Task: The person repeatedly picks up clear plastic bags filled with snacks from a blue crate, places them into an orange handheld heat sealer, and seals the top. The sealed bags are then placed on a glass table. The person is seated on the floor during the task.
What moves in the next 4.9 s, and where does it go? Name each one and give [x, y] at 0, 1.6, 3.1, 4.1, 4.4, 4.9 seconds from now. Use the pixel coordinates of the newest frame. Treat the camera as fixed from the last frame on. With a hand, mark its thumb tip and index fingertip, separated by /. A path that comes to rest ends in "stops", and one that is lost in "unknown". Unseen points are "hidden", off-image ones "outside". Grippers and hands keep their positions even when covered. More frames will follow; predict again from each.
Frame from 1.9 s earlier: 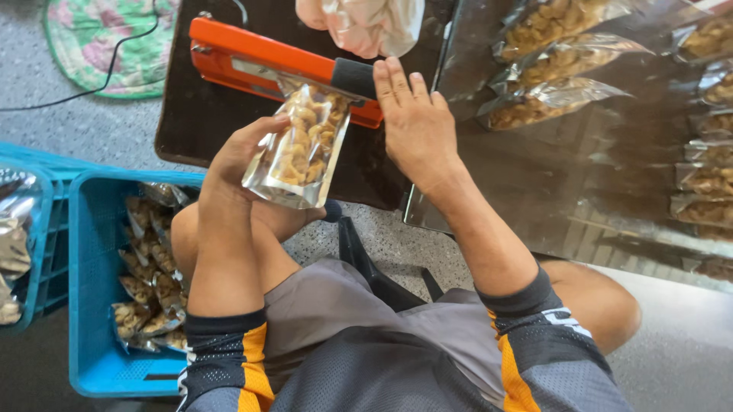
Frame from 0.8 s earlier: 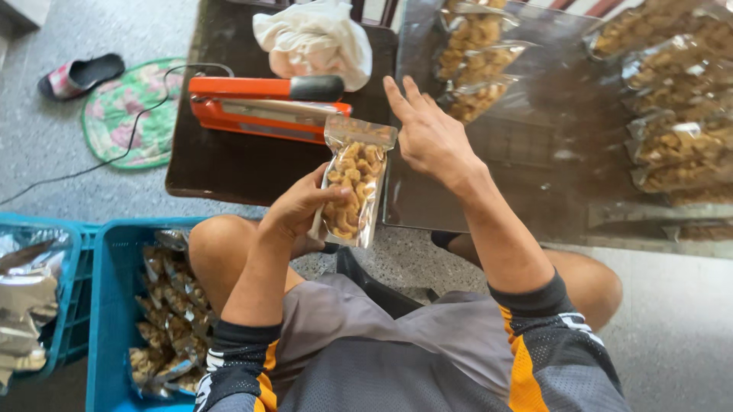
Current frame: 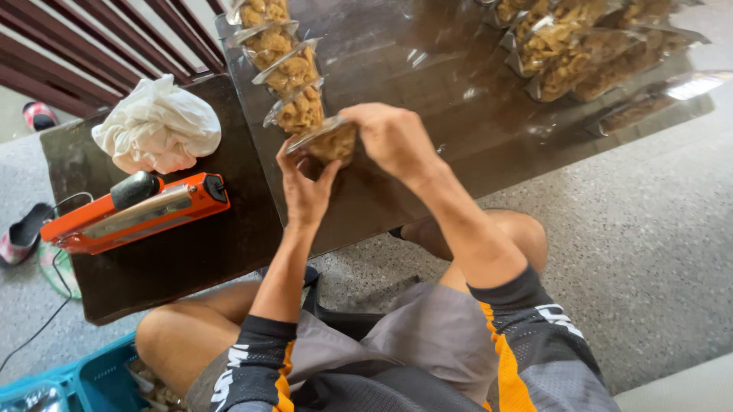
orange heat sealer: [137, 214] [137, 214] [147, 198] [144, 188] stops
clear snack bag: [324, 143] outside stops
clear snack bag: hidden outside [149, 250] [133, 244] [132, 248] [153, 252]
left hand: [335, 161]/[296, 135] [424, 82]/[412, 59] [173, 218]/[193, 213] [165, 215]/[186, 209] [164, 216]/[184, 207] [182, 219]/[198, 207]
right hand: [366, 115]/[349, 105] outside [239, 166]/[200, 142] [250, 171]/[201, 140] [252, 173]/[201, 141] [241, 170]/[187, 132]

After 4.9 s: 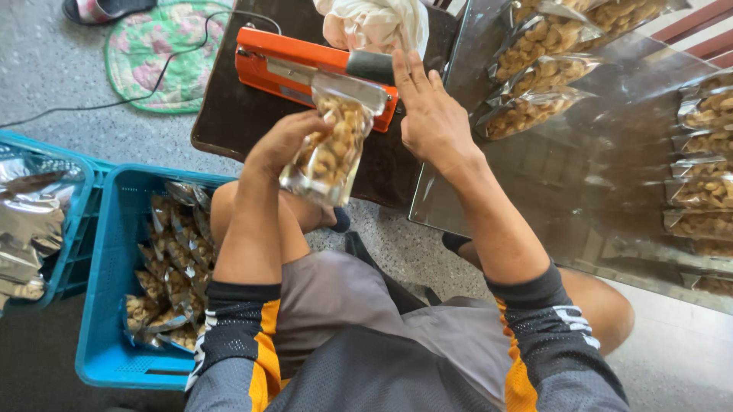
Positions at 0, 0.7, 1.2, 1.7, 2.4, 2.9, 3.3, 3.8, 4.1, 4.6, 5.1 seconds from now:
orange heat sealer: [317, 76] [323, 77] [323, 77] [323, 77] [323, 77] [310, 83] [302, 67] [305, 62] [305, 62] [306, 64] [328, 74]
clear snack bag: [332, 143] [640, 168] [622, 42] [616, 45] stops
clear snack bag: hidden [723, 229] [723, 229] [677, 204] [447, 212] [319, 134] [302, 125] [304, 121] [304, 119] [304, 125] [421, 185]
left hand: [329, 123]/[339, 121] [549, 177]/[540, 140] [550, 95]/[542, 78] [579, 155]/[575, 156] [439, 225]/[446, 189] [309, 113]/[326, 121] [301, 106]/[316, 111] [302, 106]/[316, 106] [303, 105]/[318, 105] [306, 108]/[320, 108] [408, 182]/[416, 165]
right hand: [410, 116]/[402, 53] [546, 189]/[558, 166] [536, 71]/[568, 49] [713, 208]/[719, 192] [503, 170]/[498, 140] [407, 102]/[388, 54] [402, 103]/[386, 61] [405, 109]/[388, 61] [405, 110]/[389, 58] [403, 109]/[389, 59] [446, 176]/[457, 145]

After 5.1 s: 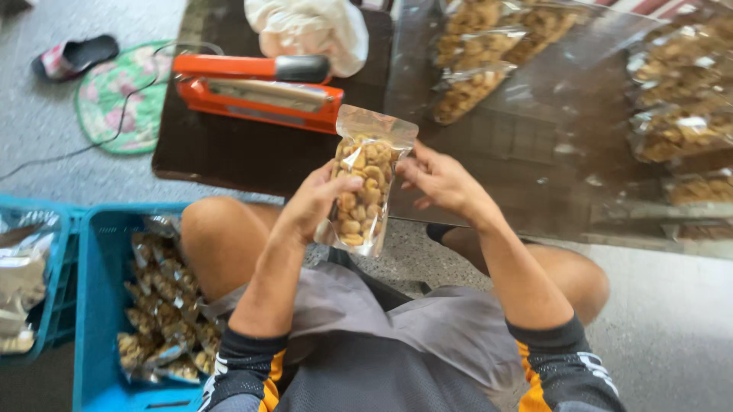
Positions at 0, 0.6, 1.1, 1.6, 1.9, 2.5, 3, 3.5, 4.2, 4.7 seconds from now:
orange heat sealer: [258, 92] [258, 92] [258, 92] [258, 92] [258, 92] [258, 92] [247, 81] [248, 73] [251, 72] [259, 89]
clear snack bag: [364, 183] [525, 78] [520, 27] [538, 39] stops
clear snack bag: [701, 230] [701, 230] [701, 230] [701, 230] [607, 198] [324, 165] [260, 130] [255, 126] [257, 126] [303, 154]
left hand: [358, 182]/[367, 164] [484, 143]/[478, 139] [490, 92]/[489, 77] [630, 180]/[635, 156] [582, 216]/[612, 149] [314, 155]/[328, 158] [248, 114]/[270, 117] [244, 114]/[264, 114] [246, 115]/[263, 116] [292, 154]/[315, 151]
right hand: [399, 170]/[409, 137] [494, 105]/[513, 82] [544, 91]/[555, 62] [687, 187]/[679, 192] [657, 194]/[636, 183] [398, 109]/[370, 58] [366, 97]/[336, 55] [358, 95]/[339, 61] [362, 95]/[342, 57] [373, 103]/[362, 61]

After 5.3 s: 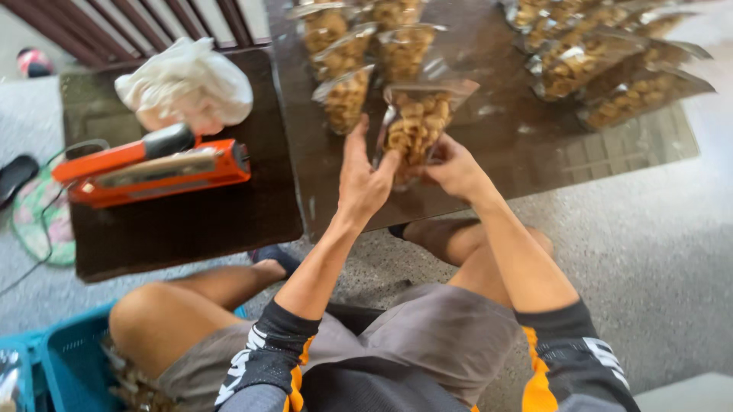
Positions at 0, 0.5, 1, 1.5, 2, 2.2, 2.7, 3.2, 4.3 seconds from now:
orange heat sealer: [155, 169] [155, 169] [155, 169] [155, 169] [153, 163] [160, 166] [157, 161] [158, 156] [159, 155]
clear snack bag: [418, 128] [397, 52] [391, 46] stops
clear snack bag: [578, 64] [578, 64] [567, 48] [375, 185] [217, 215] [191, 210] [167, 206] [160, 199] [166, 203]
left hand: [388, 154]/[365, 121] [396, 114]/[389, 92] [427, 127]/[425, 122] [375, 197]/[360, 143] [209, 195]/[226, 196] [186, 189]/[207, 193] [167, 178]/[190, 188] [168, 174]/[191, 186] [178, 175]/[200, 182]
right hand: [409, 166]/[409, 139] [424, 103]/[416, 70] [597, 40]/[595, 46] [401, 142]/[394, 138] [241, 138]/[206, 111] [248, 135]/[201, 104] [251, 144]/[218, 115] [248, 137]/[225, 111] [254, 136]/[228, 109]

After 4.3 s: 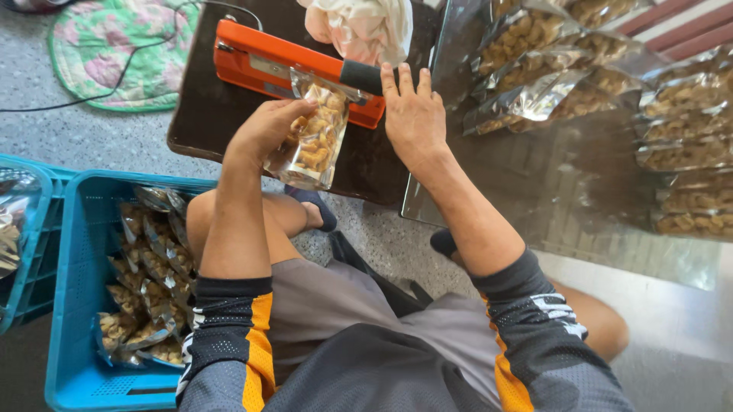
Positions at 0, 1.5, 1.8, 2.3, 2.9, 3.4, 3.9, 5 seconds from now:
orange heat sealer: [300, 72] [314, 88] [314, 88] [314, 88] [314, 88] [314, 88] [309, 79] [306, 74]
clear snack bag: [312, 132] [569, 130] [572, 118] [570, 130] stops
clear snack bag: [694, 223] [694, 223] [694, 223] [694, 223] [564, 223] [395, 195] [311, 134] [315, 125]
left hand: [312, 103]/[318, 117] [506, 151]/[503, 122] [502, 159]/[491, 138] [637, 190]/[634, 185] [570, 241]/[586, 192] [394, 196]/[398, 177] [301, 112]/[315, 123] [305, 106]/[315, 109]
right hand: [396, 103]/[388, 65] [514, 146]/[543, 130] [526, 148]/[566, 120] [676, 198]/[697, 183] [628, 230]/[614, 220] [474, 157]/[475, 122] [413, 103]/[394, 59] [408, 105]/[397, 68]

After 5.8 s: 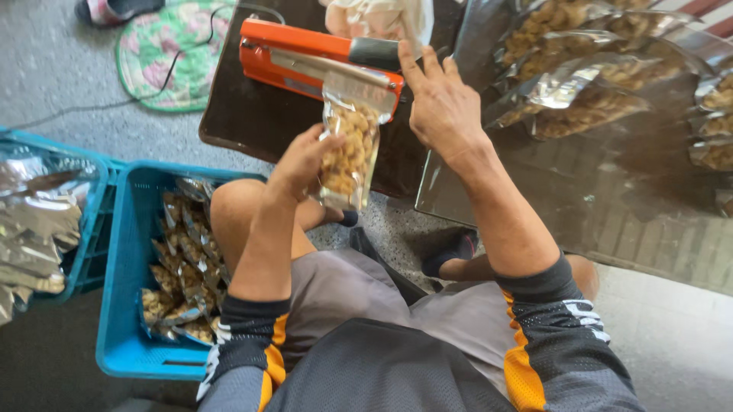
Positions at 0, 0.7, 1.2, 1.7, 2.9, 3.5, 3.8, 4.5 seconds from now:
orange heat sealer: [321, 66] [298, 68] [298, 68] [298, 68] [320, 73] [320, 64] stops
clear snack bag: [349, 143] [586, 173] [636, 114] [637, 99] stops
clear snack bag: [724, 200] [724, 200] [724, 200] [724, 200] [333, 126] stops
left hand: [342, 134]/[348, 129] [532, 176]/[529, 150] [570, 162]/[577, 133] [600, 164]/[590, 142] [317, 117]/[334, 117] [312, 106]/[328, 100] [316, 109]/[332, 100] [316, 105]/[333, 97]
right hand: [422, 99]/[412, 46] [564, 191]/[578, 171] [604, 136]/[605, 124] unknown

